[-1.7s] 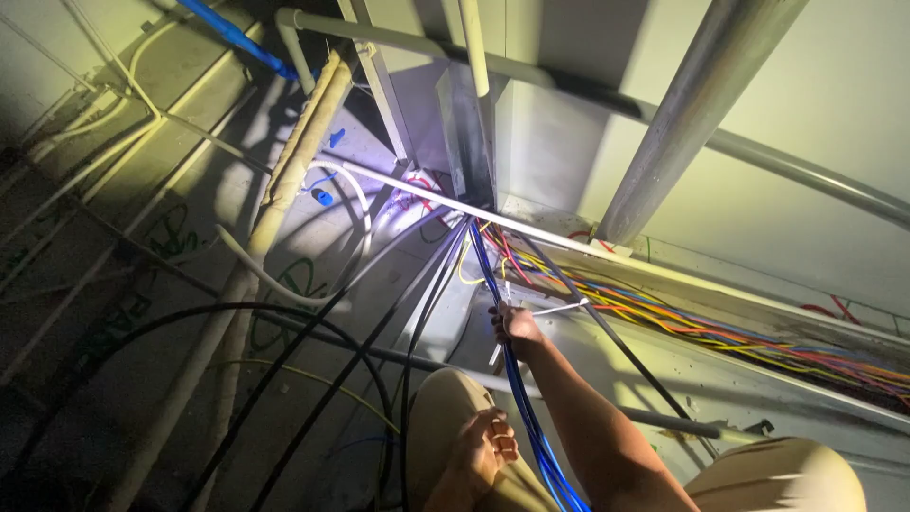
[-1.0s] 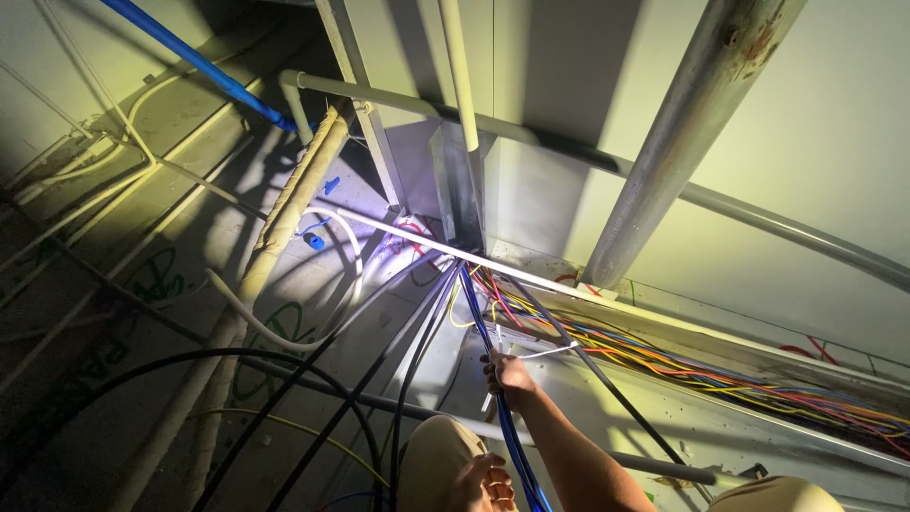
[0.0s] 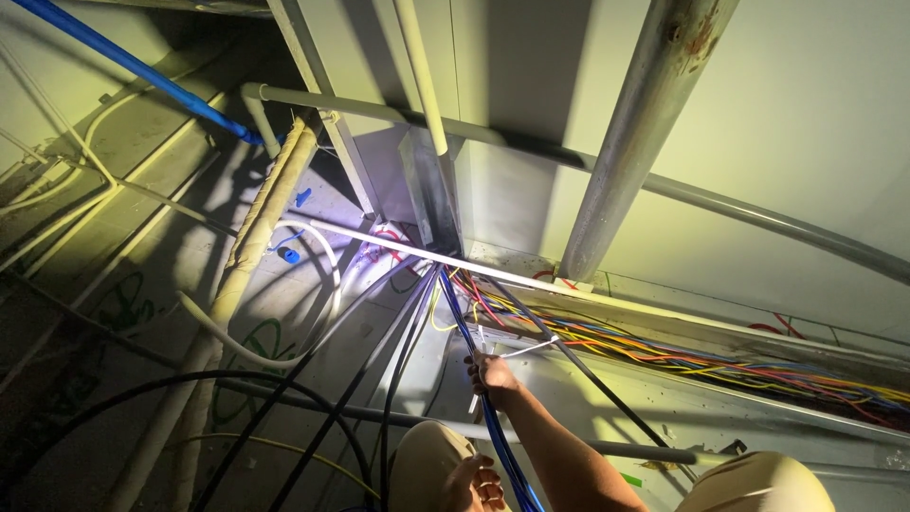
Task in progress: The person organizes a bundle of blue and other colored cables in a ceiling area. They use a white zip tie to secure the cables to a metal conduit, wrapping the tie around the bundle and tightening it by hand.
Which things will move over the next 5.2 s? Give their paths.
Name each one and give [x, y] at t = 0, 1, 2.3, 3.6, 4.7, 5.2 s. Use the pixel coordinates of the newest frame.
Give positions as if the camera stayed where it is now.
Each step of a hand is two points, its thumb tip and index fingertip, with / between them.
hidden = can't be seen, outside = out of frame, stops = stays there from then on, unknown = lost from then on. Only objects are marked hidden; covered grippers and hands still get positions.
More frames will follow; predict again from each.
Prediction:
bundle of blue and black cables: [489, 410] [495, 414] [498, 416] [502, 456] [511, 429] [545, 396]
left hand: [479, 453]/[492, 465] [479, 455]/[491, 466] [486, 459]/[494, 465] [473, 395]/[465, 399] [505, 374]/[493, 374] [502, 321]/[495, 327]
right hand: [473, 353]/[467, 361] [477, 351]/[469, 364] [479, 348]/[472, 361] [476, 409]/[475, 426] [487, 338]/[485, 346] [517, 333]/[512, 341]

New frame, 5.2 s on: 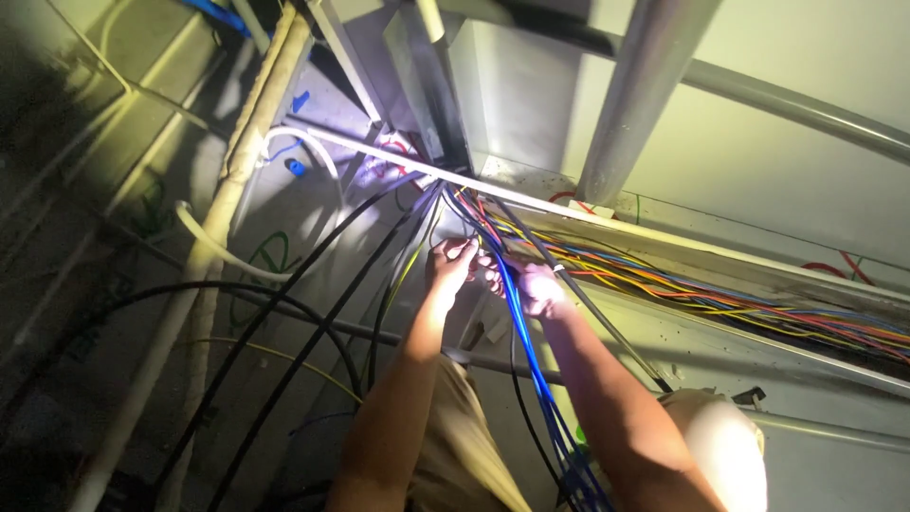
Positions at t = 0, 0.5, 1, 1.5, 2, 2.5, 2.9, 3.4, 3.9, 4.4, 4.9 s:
bundle of blue and black cables: [519, 321] [502, 301] [503, 285] [470, 299] [475, 305] [474, 306] [468, 308] [455, 316] [462, 319] [473, 315] [470, 320]
left hand: [478, 240]/[473, 245] [504, 216]/[479, 196] [498, 186]/[477, 146] [481, 217]/[462, 162] [481, 228]/[462, 181] [479, 233]/[466, 184] [477, 224]/[450, 202] [467, 233]/[453, 223] [464, 226]/[454, 212] [464, 234]/[464, 225] [468, 224]/[472, 216]
right hand: [494, 254]/[490, 261] [496, 264]/[487, 220] [494, 267]/[491, 219] [465, 277]/[459, 275] [484, 259]/[477, 273] [477, 266]/[472, 271] [469, 272]/[469, 277] [463, 269]/[463, 270] [466, 267]/[445, 286] [468, 282]/[467, 288] [461, 301]/[462, 301]

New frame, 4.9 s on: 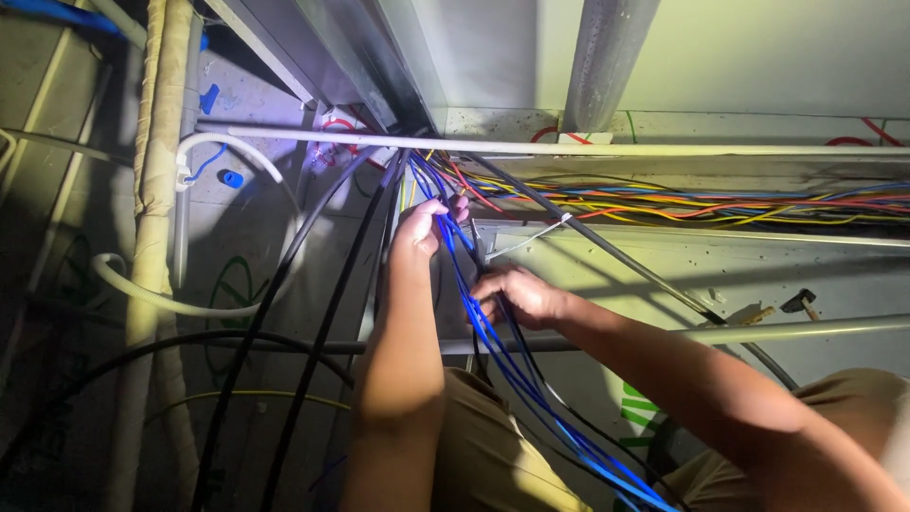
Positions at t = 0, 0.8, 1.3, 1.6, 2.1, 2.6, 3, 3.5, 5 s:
bundle of blue and black cables: [481, 319] [468, 336] [472, 346] [478, 338] [458, 344] [467, 347] [467, 343] [457, 344] [471, 347]
left hand: [453, 210]/[456, 200] [429, 210]/[434, 228] [445, 205]/[453, 214] [448, 205]/[456, 218] [439, 221]/[439, 231] [413, 214]/[431, 229] [421, 212]/[437, 221] [422, 220]/[434, 227] [451, 262]/[461, 281]
right hand: [464, 298]/[466, 298] [502, 404]/[494, 352] [499, 442]/[497, 398] [506, 441]/[519, 417] [502, 451]/[505, 442] [533, 447]/[542, 431] [536, 446]/[544, 428] [507, 447]/[520, 415] [438, 218]/[439, 226]

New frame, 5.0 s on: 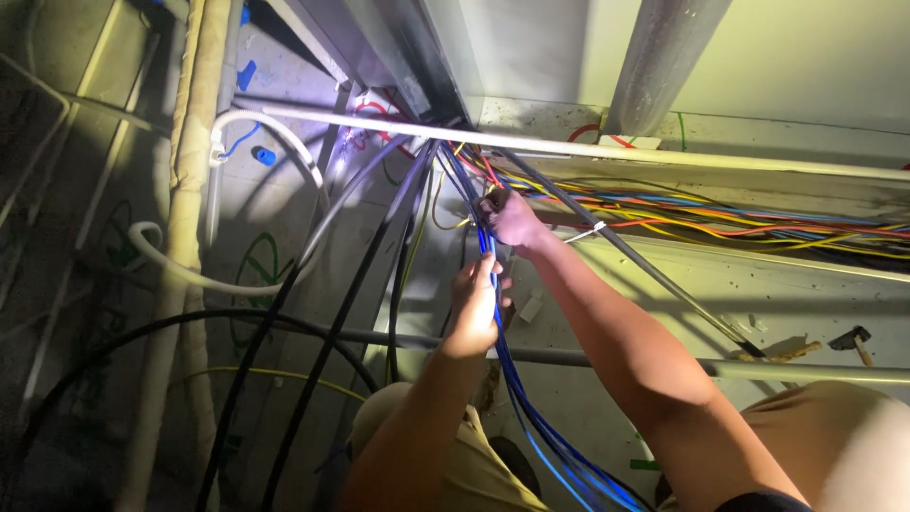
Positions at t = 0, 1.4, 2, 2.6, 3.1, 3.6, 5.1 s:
bundle of blue and black cables: [500, 338] [505, 336] [501, 306] [488, 342] [490, 347] [498, 337] [479, 321]
left hand: [489, 250]/[498, 270] [477, 244]/[484, 256] [464, 251]/[479, 269] [430, 227]/[473, 234] [470, 227]/[478, 239] [485, 224]/[494, 229] [462, 212]/[472, 230]
right hand: [479, 203]/[479, 210] [466, 257]/[474, 267] [458, 378]/[451, 372] [452, 409]/[441, 409] [409, 510]/[416, 496] [461, 267]/[478, 251] [517, 415]/[517, 413]

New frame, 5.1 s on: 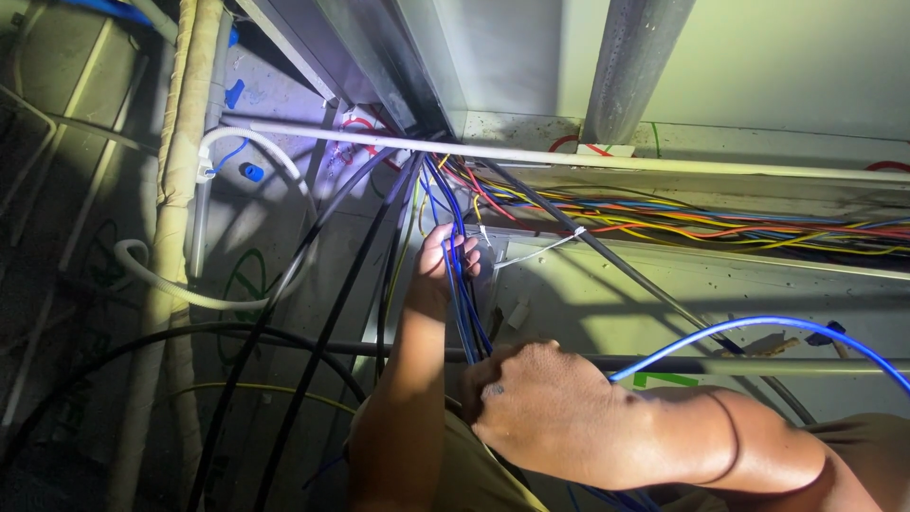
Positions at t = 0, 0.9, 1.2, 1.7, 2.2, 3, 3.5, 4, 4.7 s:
bundle of blue and black cables: [471, 327] [474, 370] [476, 343] [474, 338] [462, 325] [471, 335] [471, 345] [472, 340] [469, 333]
left hand: [451, 223]/[461, 240] [437, 230]/[444, 243] [437, 236]/[442, 243] [433, 230]/[440, 243] [428, 233]/[442, 239] [436, 227]/[457, 232] [437, 229]/[446, 239] [449, 222]/[449, 231] [440, 224]/[449, 232]
right hand: [510, 414]/[510, 412] [451, 346]/[478, 334] [486, 246]/[479, 243] [450, 267]/[461, 287] [442, 372]/[475, 365] [501, 432]/[532, 411] [460, 446]/[457, 437] [469, 270]/[473, 250] [448, 293]/[460, 295]

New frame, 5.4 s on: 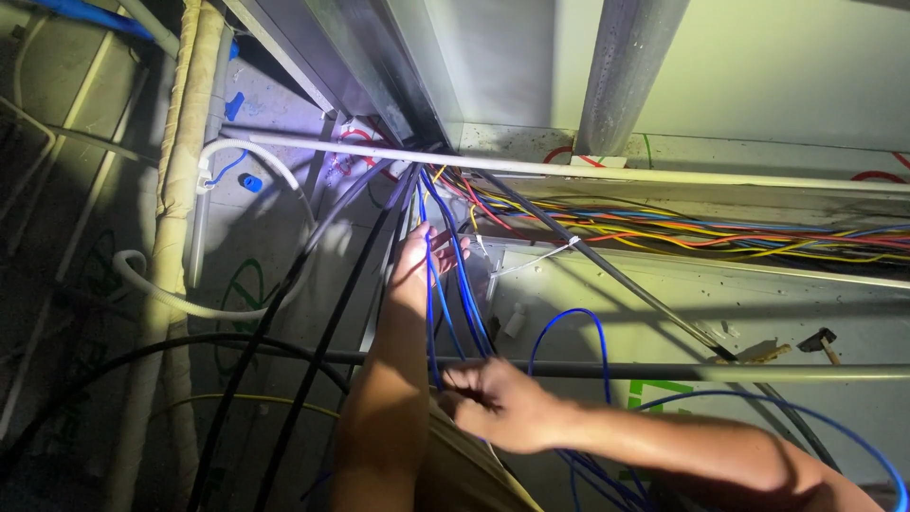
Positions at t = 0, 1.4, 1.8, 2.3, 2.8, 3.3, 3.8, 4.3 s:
bundle of blue and black cables: [472, 330] [475, 325] [471, 333] [468, 342] [467, 339] [464, 334] [470, 328] [481, 313]
left hand: [428, 220]/[435, 232] [451, 225]/[465, 235] [449, 227]/[461, 238] [438, 232]/[451, 247] [437, 228]/[448, 246] [431, 229]/[443, 244] [442, 230]/[455, 247] [461, 231]/[465, 250]
right hand: [453, 401]/[475, 413] [475, 275]/[468, 290] [466, 283]/[458, 299] [452, 288]/[451, 311] [456, 287]/[458, 314] [458, 292]/[462, 291] [461, 296]/[457, 296] [477, 252]/[477, 282]

